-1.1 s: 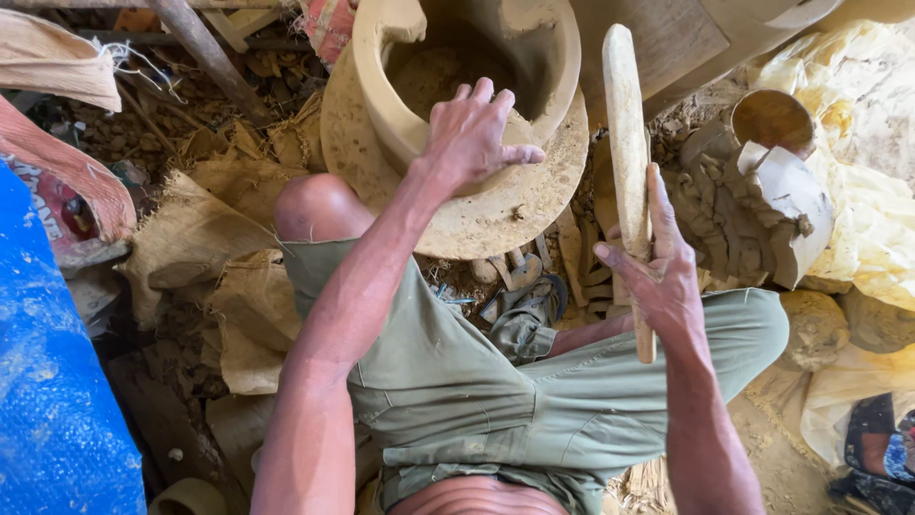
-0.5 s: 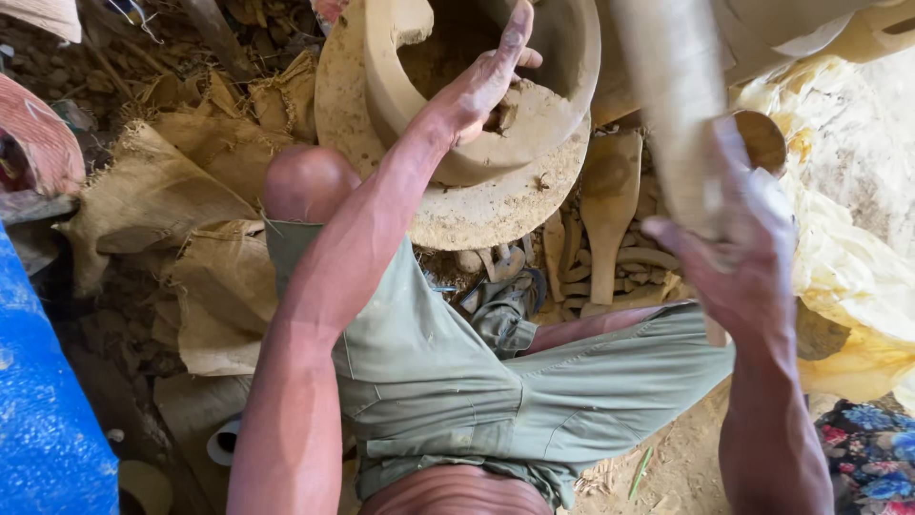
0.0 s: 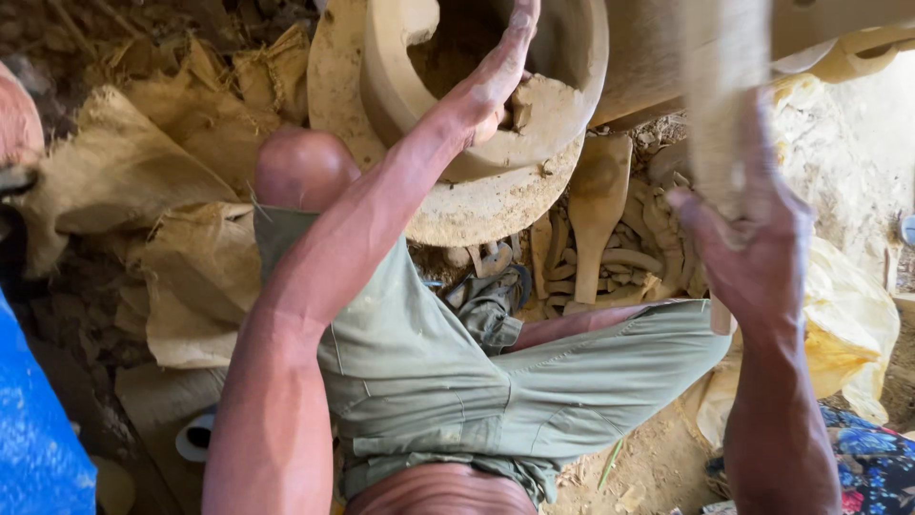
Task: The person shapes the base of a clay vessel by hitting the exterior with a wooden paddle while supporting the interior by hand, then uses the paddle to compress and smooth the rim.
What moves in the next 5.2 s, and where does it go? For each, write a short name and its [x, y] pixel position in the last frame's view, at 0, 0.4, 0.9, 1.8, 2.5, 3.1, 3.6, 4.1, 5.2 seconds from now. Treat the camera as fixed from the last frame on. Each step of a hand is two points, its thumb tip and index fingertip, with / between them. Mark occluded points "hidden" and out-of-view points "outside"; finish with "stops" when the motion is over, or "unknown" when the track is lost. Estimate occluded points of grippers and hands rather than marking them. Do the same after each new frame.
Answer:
round clay vessel: [483, 72] [486, 71] [490, 75] [486, 82] [477, 83] [484, 92] [475, 102] [449, 115] [436, 115]
long pale wooden paddle: [726, 136] [698, 134] [601, 171] [590, 182] [623, 172] [687, 200] [553, 229] [538, 229] [538, 229]
left hand: [524, 30]/outside [519, 27]/outside [514, 29]/[522, 7] [512, 28]/[519, 11] [498, 91]/[471, 10] [498, 86]/[469, 10] [515, 182]/[462, 134] [506, 162]/[446, 127] [490, 169]/[473, 128]
right hand: [684, 202]/[737, 127] [643, 211]/[692, 128] [639, 213]/[647, 167] [615, 260]/[625, 193] [603, 242]/[653, 170] [647, 212]/[708, 149] [549, 218]/[548, 226] [487, 238]/[487, 236] [482, 255]/[485, 258]

